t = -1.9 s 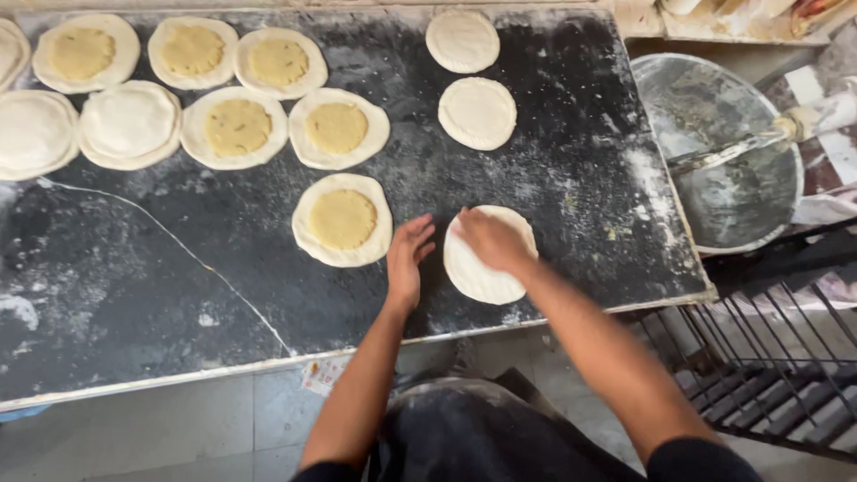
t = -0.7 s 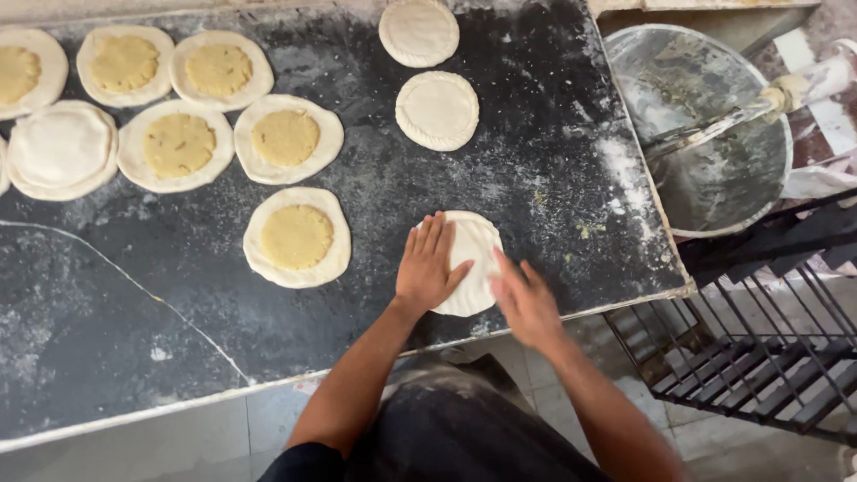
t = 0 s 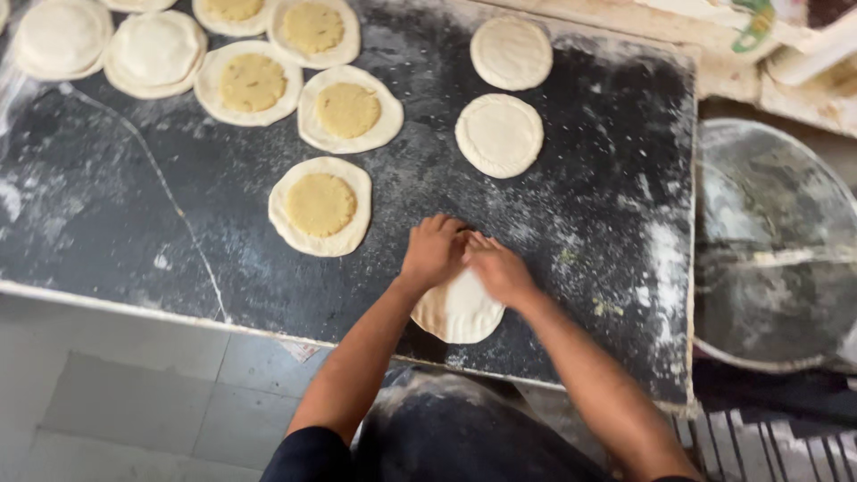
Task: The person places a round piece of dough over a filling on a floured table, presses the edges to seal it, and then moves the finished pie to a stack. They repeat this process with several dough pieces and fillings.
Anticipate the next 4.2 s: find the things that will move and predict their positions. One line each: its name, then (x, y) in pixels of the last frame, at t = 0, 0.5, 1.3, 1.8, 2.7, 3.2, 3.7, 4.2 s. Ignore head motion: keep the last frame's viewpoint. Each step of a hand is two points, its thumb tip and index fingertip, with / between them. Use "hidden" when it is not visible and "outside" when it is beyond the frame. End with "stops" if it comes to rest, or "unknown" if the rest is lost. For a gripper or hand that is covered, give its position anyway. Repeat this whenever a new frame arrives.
left hand: (462, 245)/(462, 229) (479, 243)/(472, 239) (482, 286)/(481, 246) (481, 284)/(487, 251) (475, 286)/(489, 261) stops
right hand: (478, 250)/(472, 239) (490, 255)/(487, 247) (499, 274)/(494, 257) (501, 271)/(498, 258) (504, 292)/(499, 273) (499, 290)/(502, 273) (496, 299)/(501, 287) (496, 305)/(501, 293)

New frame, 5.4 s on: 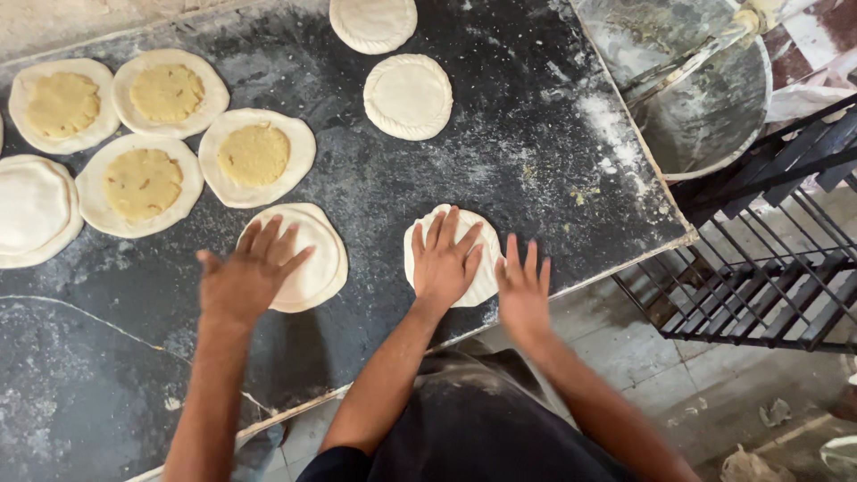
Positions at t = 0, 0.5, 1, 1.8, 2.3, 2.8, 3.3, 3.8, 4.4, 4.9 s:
round filled dough pie with crimped edge: (453, 257) (451, 257) (451, 256) (453, 260) (472, 286) (462, 261) (462, 262) (461, 265) stops
left hand: (479, 251)/(478, 225) (476, 249)/(477, 225) (475, 249)/(476, 224) (472, 230)/(454, 204) (460, 292)/(461, 256) (457, 270)/(407, 248) (483, 264)/(443, 232) stops
right hand: (502, 285)/(499, 265) (495, 292)/(496, 269) (490, 299)/(491, 275) (495, 267)/(504, 244) (473, 297)/(486, 238) (470, 217)/(456, 200) (463, 222)/(452, 214) (478, 225)/(461, 218) (493, 235)/(472, 231) (498, 243)/(479, 232)

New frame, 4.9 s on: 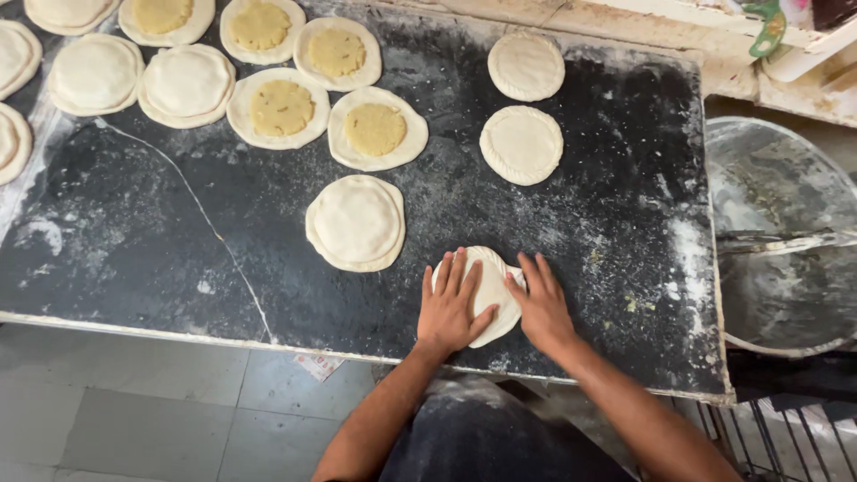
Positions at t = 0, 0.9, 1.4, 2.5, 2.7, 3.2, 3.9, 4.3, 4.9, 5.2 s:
round filled dough pie with crimped edge: (475, 296) (469, 293) (467, 295) (465, 292) (463, 290) (463, 289) (461, 290) (467, 292) (463, 311) (471, 321)
left hand: (495, 307)/(475, 259) (491, 307)/(471, 259) (488, 308)/(469, 260) (479, 308)/(463, 259) (478, 308)/(462, 260) (477, 308)/(461, 259) (475, 303)/(462, 258) (478, 269)/(475, 239) (465, 318)/(484, 285) (467, 310)/(475, 284)
right hand: (522, 293)/(509, 274) (529, 324)/(510, 288) (513, 322)/(507, 297) (507, 320)/(510, 310) (501, 320)/(506, 311) (495, 324)/(506, 314) (486, 338)/(492, 323) (487, 334)/(500, 324) (467, 321)/(501, 298) (490, 323)/(505, 279)

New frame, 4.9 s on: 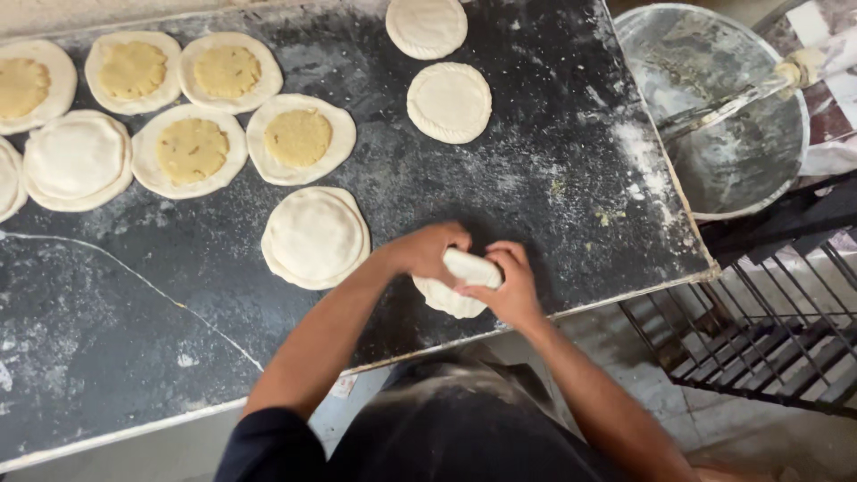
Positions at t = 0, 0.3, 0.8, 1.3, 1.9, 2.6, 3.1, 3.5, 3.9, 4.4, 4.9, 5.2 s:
round filled dough pie with crimped edge: (457, 281) (469, 286) (468, 264) (460, 267) (455, 263) (452, 262) (452, 261) (450, 259) stops
left hand: (462, 285)/(467, 249) (462, 277)/(459, 251) (469, 260)/(440, 228) (427, 252)/(410, 236) (419, 251)/(407, 236) (415, 251)/(409, 239) (412, 249)/(407, 238) (412, 248)/(409, 238) (410, 246)/(409, 238) stops
right hand: (463, 289)/(486, 255) (487, 280)/(484, 236) (484, 230)/(476, 218) (498, 246)/(478, 232) (498, 247)/(479, 233) (497, 254)/(485, 242) (494, 267)/(486, 249) (496, 257)/(493, 245) (492, 260)/(494, 248) (497, 266)/(497, 259) (493, 271)/(496, 264) (497, 294)/(490, 272)

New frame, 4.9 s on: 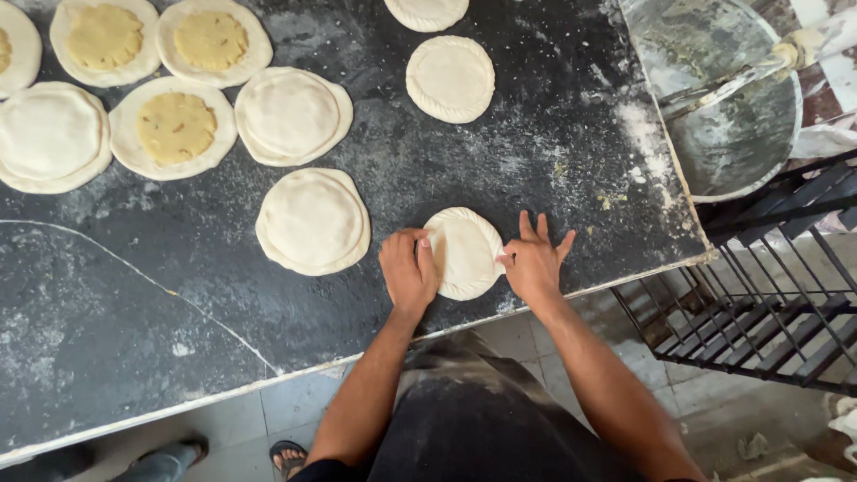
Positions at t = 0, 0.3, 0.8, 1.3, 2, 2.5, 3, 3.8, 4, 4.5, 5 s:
round filled dough pie with crimped edge: (462, 253) (462, 252) (462, 251) (464, 251) (466, 252) (469, 250) (480, 252) (513, 246) (508, 238) stops
left hand: (425, 242)/(424, 234) (422, 242)/(422, 235) (424, 241)/(424, 233) (428, 241)/(428, 234) (428, 240)/(428, 233) (428, 240)/(428, 233) (427, 242)/(423, 232) (407, 262)/(410, 237) (468, 269)/(442, 238) (458, 270)/(428, 240) (445, 238)/(438, 217)
right hand: (504, 264)/(507, 257) (509, 287)/(502, 265) (509, 289)/(504, 270) (509, 289)/(498, 271) (499, 298)/(496, 270) (501, 303)/(490, 275) (452, 213)/(449, 198) (524, 246)/(518, 206) (539, 198)/(540, 151) (449, 217)/(432, 178) (480, 243)/(472, 193)

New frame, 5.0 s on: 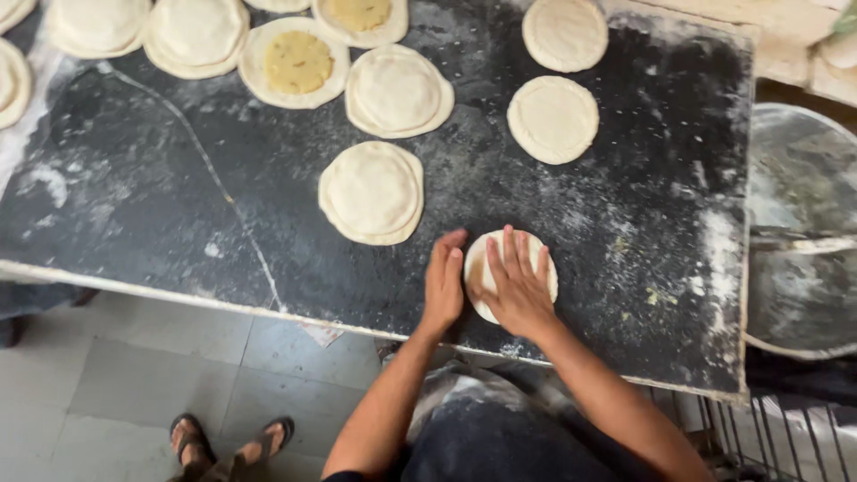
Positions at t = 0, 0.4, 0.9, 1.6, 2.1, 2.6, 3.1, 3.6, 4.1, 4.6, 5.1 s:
round filled dough pie with crimped edge: (510, 276) (498, 275) (497, 276) (496, 285) (494, 282) (500, 284) (499, 285) (499, 283) (563, 234) (522, 1) (540, 1)
left hand: (455, 251)/(461, 231) (471, 247)/(482, 220) (460, 248)/(479, 220) (464, 250)/(484, 229) (453, 237)/(473, 221) (462, 249)/(484, 230) (469, 265)/(482, 232) (465, 255)/(470, 220) (478, 259)/(475, 219) (460, 265)/(454, 233) (393, 272)/(391, 256)
right hand: (487, 274)/(502, 225) (490, 281)/(497, 263) (463, 285)/(481, 256) (468, 308)/(503, 267) (476, 269)/(494, 240) (464, 290)/(479, 264) (534, 270)/(543, 259) (495, 287)/(522, 265) (556, 226)/(575, 179) (583, 49)/(586, 43) (504, 280)/(504, 265)

